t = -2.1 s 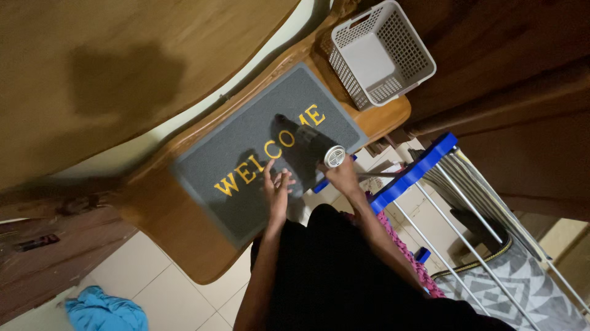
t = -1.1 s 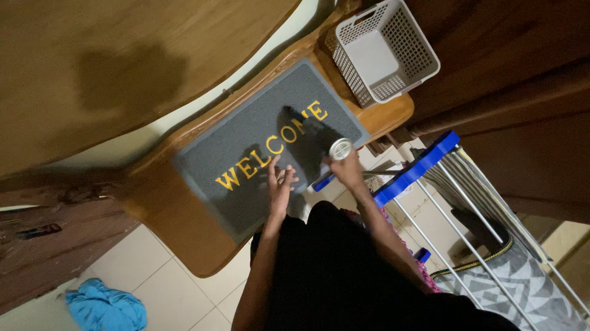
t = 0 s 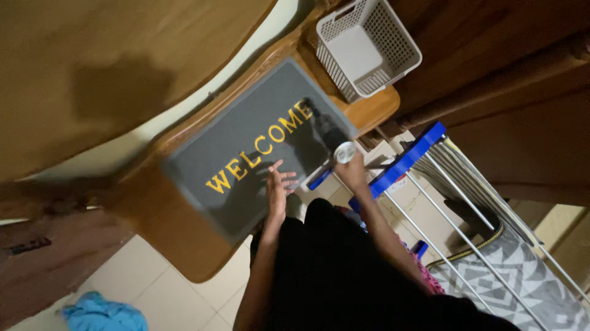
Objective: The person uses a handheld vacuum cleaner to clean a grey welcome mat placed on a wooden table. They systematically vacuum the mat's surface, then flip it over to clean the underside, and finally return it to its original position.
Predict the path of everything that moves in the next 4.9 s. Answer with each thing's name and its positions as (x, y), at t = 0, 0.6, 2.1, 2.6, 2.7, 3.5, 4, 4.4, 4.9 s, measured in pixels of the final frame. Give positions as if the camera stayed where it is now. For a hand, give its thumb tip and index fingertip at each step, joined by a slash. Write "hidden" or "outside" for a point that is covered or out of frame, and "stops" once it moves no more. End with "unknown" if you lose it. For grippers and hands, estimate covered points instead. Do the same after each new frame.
black handheld vacuum cleaner: (333, 136) (332, 139) (327, 157) (306, 178) (302, 177) (278, 202) (266, 212) (255, 221) (276, 211)
left hand: (269, 168)/(281, 160) (287, 175)/(293, 169) (297, 181)/(301, 182) (292, 186)/(284, 175) (296, 190)/(287, 176) (269, 200)/(262, 183) (260, 206)/(252, 189) (246, 214)/(237, 199) (268, 205)/(263, 189)
right hand: (335, 154)/(335, 146) (333, 159)/(335, 148) (327, 181)/(331, 169) (310, 197)/(313, 171) (299, 202)/(310, 170) (278, 226)/(285, 193) (270, 235)/(274, 201) (261, 247)/(260, 213) (278, 232)/(283, 205)

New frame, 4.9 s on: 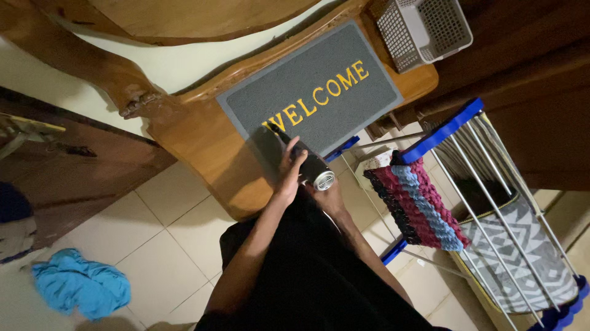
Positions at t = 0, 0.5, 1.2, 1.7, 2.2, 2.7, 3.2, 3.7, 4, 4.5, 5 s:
black handheld vacuum cleaner: (308, 163) (302, 165) (324, 143) (340, 139) (331, 140) (332, 141) (348, 135) (342, 136) (365, 127) (359, 125) (357, 124)
left hand: (305, 153)/(300, 138) (297, 156)/(289, 140) (302, 149)/(294, 139) (297, 143)/(298, 141) (299, 148)/(298, 145) (301, 147)/(302, 144) (306, 144)/(307, 144) (309, 144)/(310, 142) (309, 142)/(309, 142) (302, 142)/(304, 141) (299, 140)/(302, 138)
right hand: (305, 184)/(314, 160) (303, 189)/(310, 157) (326, 164)/(330, 159) (338, 160)/(341, 152) (333, 162)/(336, 151) (333, 163)/(336, 161) (348, 157)/(351, 146) (344, 159)/(347, 148) (363, 149)/(366, 145) (357, 146)/(361, 137) (353, 147)/(359, 127)

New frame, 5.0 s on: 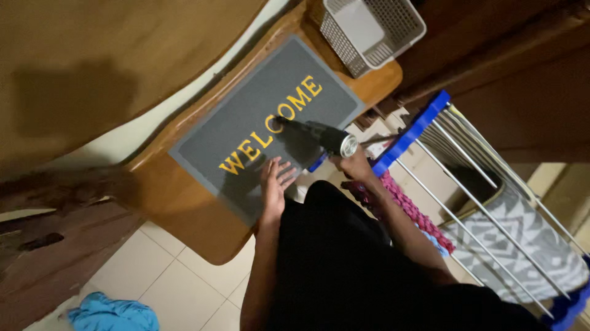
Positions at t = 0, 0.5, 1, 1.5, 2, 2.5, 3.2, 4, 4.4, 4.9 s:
black handheld vacuum cleaner: (326, 136) (323, 140) (327, 136) (332, 134) (358, 117) (368, 109) (356, 126) (356, 121) (339, 147) (322, 167)
left hand: (274, 163)/(279, 158) (275, 160)/(281, 157) (284, 158)/(288, 156) (297, 153)/(300, 150) (306, 153)/(308, 150) (307, 152)/(308, 150) (308, 149)/(309, 147) (302, 151)/(305, 148) (301, 151)/(302, 148) (302, 157)/(298, 155)
right hand: (329, 159)/(329, 138) (327, 162)/(329, 146) (332, 158)/(332, 146) (336, 157)/(337, 143) (360, 141)/(362, 123) (369, 132)/(372, 120) (361, 149)/(362, 127) (360, 145)/(364, 128) (347, 167)/(346, 141) (331, 190)/(330, 163)

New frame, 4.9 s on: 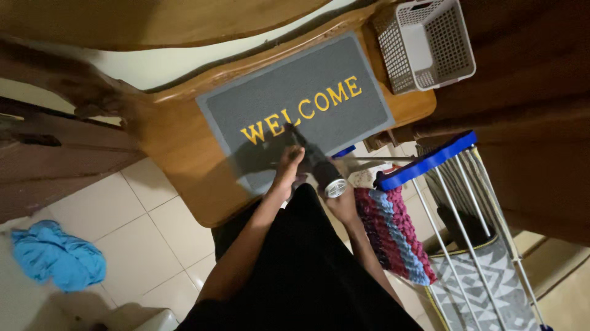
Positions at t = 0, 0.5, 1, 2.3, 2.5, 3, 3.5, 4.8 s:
black handheld vacuum cleaner: (319, 165) (305, 171) (295, 175) (320, 167) (293, 177) (298, 179) (297, 190) (318, 170)
left hand: (303, 150)/(300, 148) (303, 153)/(301, 142) (292, 156)/(289, 150) (291, 161)/(291, 150) (285, 159)/(278, 149) (238, 144)/(249, 147) (252, 149)/(248, 167) (259, 152)/(265, 149)
right hand: (319, 189)/(328, 162) (300, 193)/(310, 169) (295, 200)/(298, 179) (325, 194)/(326, 192) (299, 202)/(300, 200) (309, 208)/(309, 204) (303, 215)/(302, 182) (322, 193)/(326, 187)

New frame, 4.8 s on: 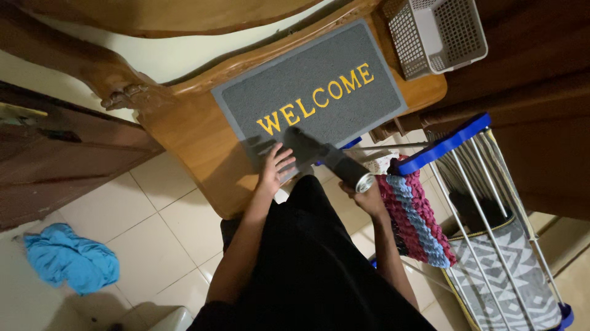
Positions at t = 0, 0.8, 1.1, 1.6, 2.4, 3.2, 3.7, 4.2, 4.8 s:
black handheld vacuum cleaner: (337, 162) (331, 172) (369, 152) (351, 156) (397, 137) (402, 130) (434, 114) (405, 125) (428, 110)
left hand: (276, 145)/(281, 142) (276, 156)/(270, 137) (275, 155)/(270, 138) (273, 157)/(269, 137) (325, 152)/(318, 125) (347, 142)/(320, 113) (339, 138)/(317, 113) (340, 137)/(329, 106) (341, 138)/(324, 110)
right hand: (341, 186)/(346, 179) (335, 195)/(336, 181) (364, 176)/(368, 168) (349, 180)/(354, 178) (391, 160)/(397, 154) (406, 155)/(404, 146) (430, 129)/(432, 130) (401, 146)/(418, 115) (422, 129)/(428, 115)

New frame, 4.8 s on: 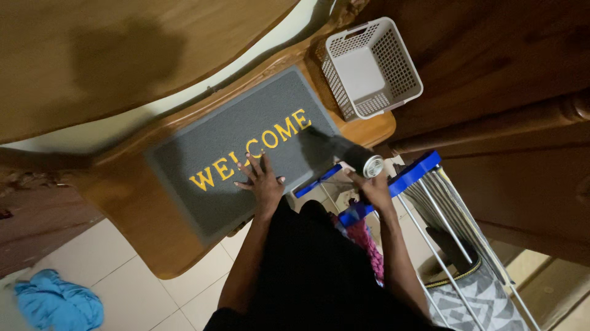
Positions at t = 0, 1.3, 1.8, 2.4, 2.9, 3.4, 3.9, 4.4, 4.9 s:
black handheld vacuum cleaner: (350, 153) (343, 151) (333, 168) (342, 165) (338, 162) (335, 160) (328, 165) (310, 171) (303, 186)
left hand: (284, 179)/(263, 154) (285, 180)/(264, 155) (284, 178)/(263, 154) (283, 178)/(262, 154) (283, 174)/(265, 156) (276, 182)/(268, 161) (274, 185)/(267, 163) (264, 194)/(264, 171) (266, 192)/(264, 173)
right hand: (347, 172)/(352, 157) (344, 176)/(351, 163) (335, 196)/(336, 178) (344, 191)/(346, 175) (327, 187)/(331, 180) (324, 183)/(328, 181) (321, 189)/(324, 192) (301, 196)/(303, 198) (298, 210)/(299, 211)

